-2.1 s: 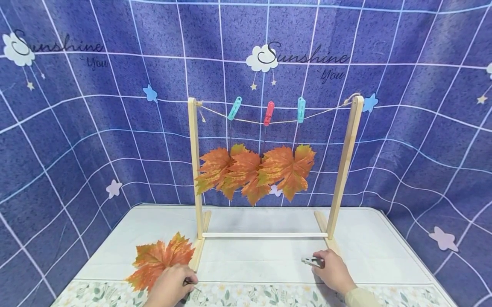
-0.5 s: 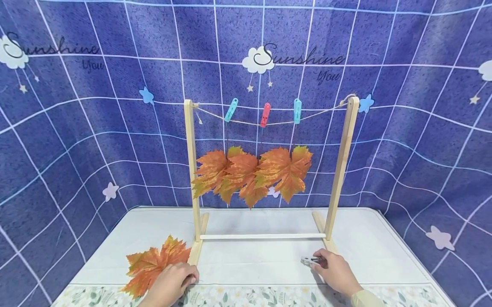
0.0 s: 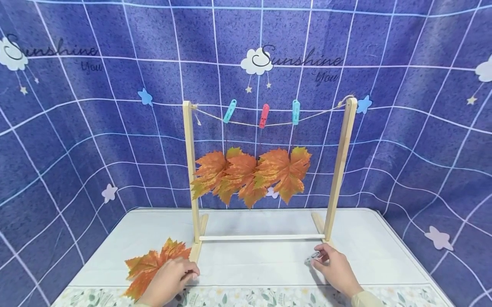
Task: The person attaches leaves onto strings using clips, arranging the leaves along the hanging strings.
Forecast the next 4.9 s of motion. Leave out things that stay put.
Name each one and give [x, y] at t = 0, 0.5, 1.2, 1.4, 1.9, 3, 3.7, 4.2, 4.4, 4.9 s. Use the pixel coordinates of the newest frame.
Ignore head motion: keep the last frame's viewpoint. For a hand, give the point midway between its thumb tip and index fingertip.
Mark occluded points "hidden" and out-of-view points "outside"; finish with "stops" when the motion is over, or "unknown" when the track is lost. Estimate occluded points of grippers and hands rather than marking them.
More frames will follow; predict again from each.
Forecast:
orange maple leaf: [155, 266] [149, 268] [168, 285] [170, 285] [178, 283] [196, 279] [212, 267] [223, 262] [228, 259] [237, 252]
gray plastic clothespin: [313, 257] [315, 253] [309, 247] [309, 246] [306, 239] [307, 223] [307, 214] [307, 205] [308, 203] [309, 196]
left hand: [193, 276] [195, 270] [200, 256] [200, 253] [207, 247] [219, 233] [231, 222] [238, 217] [241, 216] [246, 209]
right hand: [308, 256] [305, 253] [302, 244] [301, 242] [299, 237] [300, 220] [300, 213] [301, 206] [302, 203] [305, 193]

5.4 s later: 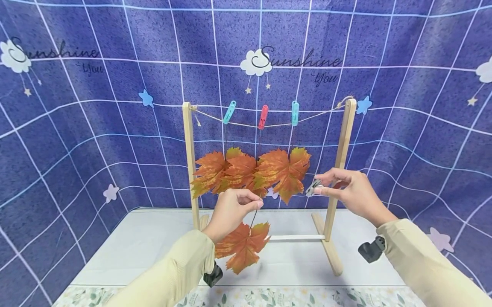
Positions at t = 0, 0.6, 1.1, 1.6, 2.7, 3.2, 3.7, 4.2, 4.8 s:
orange maple leaf: [244, 244] [259, 235] [270, 229] [281, 223] [300, 205] [307, 194] [314, 184] [318, 177] [321, 173]
gray plastic clothespin: [313, 188] [319, 175] [320, 167] [323, 158] [335, 136] [334, 123] [335, 115] [333, 111] [325, 107]
left hand: [257, 203] [270, 195] [280, 187] [291, 179] [307, 160] [312, 148] [315, 137] [315, 130] [314, 126]
right hand: [310, 186] [317, 172] [318, 163] [320, 155] [333, 131] [331, 118] [331, 110] [330, 106] [322, 103]

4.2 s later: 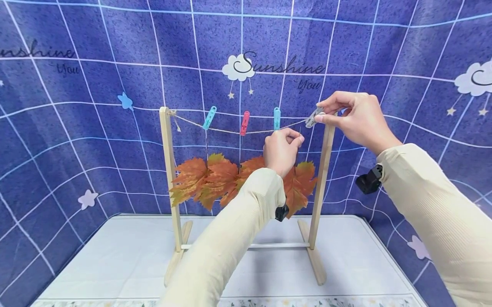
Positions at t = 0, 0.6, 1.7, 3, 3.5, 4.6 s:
orange maple leaf: [299, 185] [303, 180] [301, 178] [289, 179] stops
gray plastic clothespin: [314, 118] [307, 114] [305, 117] [303, 113] stops
left hand: [297, 137] [297, 133] [298, 133] [292, 142] [275, 149] [235, 176]
right hand: [311, 113] [303, 109] [299, 112] [307, 117] [313, 133] [307, 174]

